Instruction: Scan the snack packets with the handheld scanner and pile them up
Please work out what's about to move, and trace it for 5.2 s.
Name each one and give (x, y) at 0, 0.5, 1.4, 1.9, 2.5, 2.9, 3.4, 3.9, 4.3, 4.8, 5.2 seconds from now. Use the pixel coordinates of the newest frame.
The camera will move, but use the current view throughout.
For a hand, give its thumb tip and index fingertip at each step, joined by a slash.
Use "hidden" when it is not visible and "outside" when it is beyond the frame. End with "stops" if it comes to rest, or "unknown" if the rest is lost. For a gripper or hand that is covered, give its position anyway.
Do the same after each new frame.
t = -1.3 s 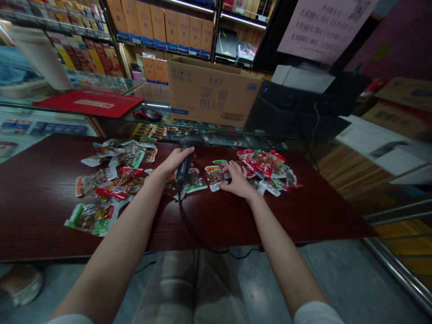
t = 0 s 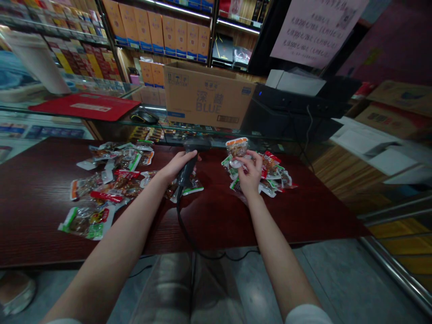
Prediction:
black handheld barcode scanner: (190, 165) (204, 167) (188, 162) (168, 160) (164, 165) (184, 173) (191, 179) (192, 182) (176, 170) (167, 168) (176, 175)
orange-edged snack packet: (237, 151) (235, 154) (255, 162) (254, 161) hidden hidden hidden hidden hidden hidden hidden
green-edged snack packet: (192, 184) (192, 184) (192, 184) (192, 184) (215, 166) (230, 166) (226, 168) (224, 168) (252, 163) (255, 165) hidden
left hand: (199, 151)/(200, 160) (212, 157)/(213, 168) (199, 150)/(199, 157) (175, 148)/(181, 154) (170, 149)/(178, 159) (192, 162)/(196, 174) (199, 169)/(201, 181) (202, 172)/(202, 183) (186, 169)/(186, 171) (177, 165)/(174, 167) (184, 171)/(183, 178)
right hand: (241, 164)/(235, 159) (235, 166)/(230, 165) (253, 167)/(249, 160) (211, 171)/(211, 160) (215, 165)/(223, 162) (234, 164)/(240, 158) (225, 166)/(231, 162) (224, 165)/(229, 160) (252, 165)/(258, 156) (243, 171)/(243, 163) (235, 170)/(233, 162)

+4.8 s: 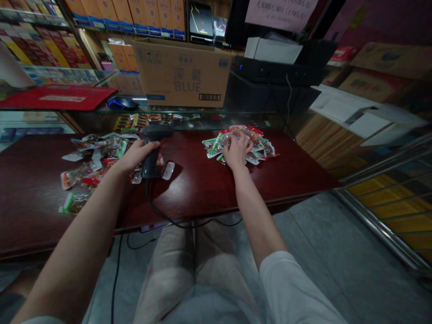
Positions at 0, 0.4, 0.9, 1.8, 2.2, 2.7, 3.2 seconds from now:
black handheld barcode scanner: (153, 148) (163, 155) (154, 144) (154, 153) (176, 152) stops
orange-edged snack packet: (162, 168) (162, 168) (162, 168) (201, 146) (212, 142) (210, 142) (208, 141)
left hand: (162, 145)/(160, 147) (170, 150)/(171, 157) (158, 137)/(165, 144) (156, 148)/(166, 152) (180, 141)/(187, 151) stops
right hand: (229, 145)/(228, 138) (220, 145)/(218, 139) (193, 156)/(189, 150) (199, 151)/(206, 141) (210, 144)/(215, 134) (212, 146)/(213, 135) (210, 147)/(210, 133)

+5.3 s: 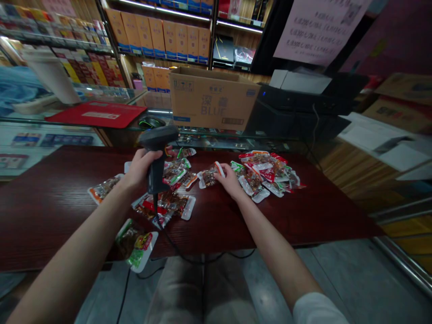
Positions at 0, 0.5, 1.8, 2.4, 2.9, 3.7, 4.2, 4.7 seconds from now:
black handheld barcode scanner: (157, 157) (184, 154) (197, 180) (187, 171) (174, 164) (179, 167) (199, 176) (193, 173)
white-edged snack packet: (209, 176) (209, 178) (221, 167) (274, 159) (272, 161) hidden hidden hidden
orange-edged snack packet: (188, 181) (188, 181) (188, 181) (188, 181) (188, 181) (220, 160) (232, 166) (247, 163)
large green snack packet: (137, 245) (152, 200) stops
red snack packet: (155, 207) (173, 197) hidden hidden hidden hidden hidden hidden
left hand: (164, 153)/(166, 152) (188, 151)/(190, 154) (205, 168)/(205, 180) (192, 157)/(197, 171) (178, 147)/(182, 162) (184, 152)/(188, 164) (206, 167)/(206, 178) (200, 163)/(200, 175)
right hand: (213, 174)/(215, 167) (214, 173)/(217, 170) (213, 173)/(216, 156) (275, 165)/(290, 152) (266, 167)/(273, 152) (222, 158)/(230, 154) (236, 157)/(239, 155) (248, 157)/(251, 153)

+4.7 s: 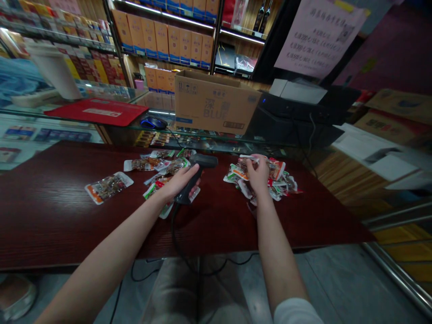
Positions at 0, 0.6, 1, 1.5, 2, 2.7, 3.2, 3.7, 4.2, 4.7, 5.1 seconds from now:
black handheld barcode scanner: (194, 174) (169, 161) (166, 160) (163, 158) (168, 161) (191, 173) (194, 175) (179, 170) (167, 161) (155, 160) (171, 162)
orange-edged snack packet: (248, 166) (261, 168) (255, 168) hidden hidden hidden hidden hidden hidden hidden hidden
orange-edged snack packet: (192, 192) (192, 192) (192, 192) (184, 190) (188, 188) (226, 160) (224, 161) (270, 165) (260, 165) hidden hidden
green-edged snack packet: (179, 166) (179, 166) (179, 166) (179, 166) (179, 166) (179, 166) (179, 166) (179, 166) (179, 166) (196, 163) (211, 161)
left hand: (202, 164)/(201, 176) (174, 146)/(176, 160) (168, 145)/(171, 161) (167, 144)/(170, 159) (173, 147)/(174, 162) (200, 164)/(198, 176) (204, 168)/(199, 180) (188, 155)/(185, 170) (172, 146)/(173, 161) (158, 142)/(160, 156) (176, 148)/(179, 162)
right hand: (248, 160)/(251, 156) (260, 170)/(255, 168) (251, 168)/(248, 166) (189, 190)/(194, 183) (191, 196)/(196, 184) (224, 168)/(229, 157) (222, 170)/(226, 158) (268, 167)/(280, 158) (252, 164)/(253, 157) unknown

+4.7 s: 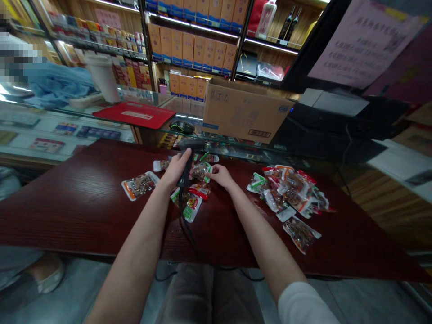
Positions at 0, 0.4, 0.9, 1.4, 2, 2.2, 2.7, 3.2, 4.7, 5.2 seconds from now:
black handheld barcode scanner: (188, 164) (203, 167) (227, 185) (230, 188) (210, 172) (199, 166) (191, 162) (190, 162) (230, 188) (220, 179)
green-edged snack packet: (228, 171) (244, 170) (262, 179) (259, 182) (303, 181) (301, 182) (294, 180) hidden hidden hidden
green-edged snack packet: hidden hidden (207, 168) (207, 168) (207, 168) (207, 168) (207, 168) hidden (259, 182) (292, 176)
left hand: (193, 147)/(192, 160) (210, 154)/(210, 167) (236, 176)/(234, 187) (239, 180)/(236, 191) (219, 159)/(216, 174) (207, 153)/(204, 168) (197, 148)/(196, 161) (196, 149)/(195, 164) (239, 178)/(237, 191) (226, 166)/(228, 178)

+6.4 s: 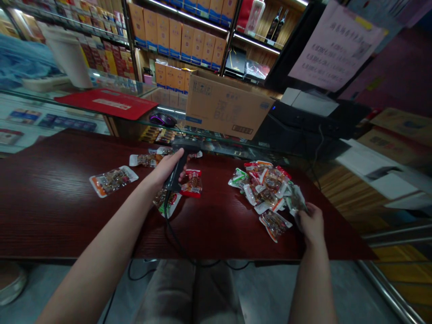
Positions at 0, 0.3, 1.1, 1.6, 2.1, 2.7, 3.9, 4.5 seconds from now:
black handheld barcode scanner: (179, 166) (177, 163) (173, 163) (203, 180) (206, 183) (205, 181) (208, 182) (208, 183)
green-edged snack packet: (194, 155) (194, 155) (205, 155) (241, 169) (236, 175) (238, 175) (244, 174) (245, 174)
left hand: (185, 149)/(188, 160) (183, 147)/(187, 157) (181, 146)/(184, 159) (214, 170)/(212, 182) (218, 175)/(208, 191) (218, 172)/(211, 184) stops
right hand: (298, 210)/(302, 202) (293, 191)/(300, 184) (208, 157)/(210, 157) (243, 174)/(247, 175) (239, 176)/(243, 178) (240, 177)/(243, 171) (239, 179)/(238, 171) (242, 178)/(242, 170)

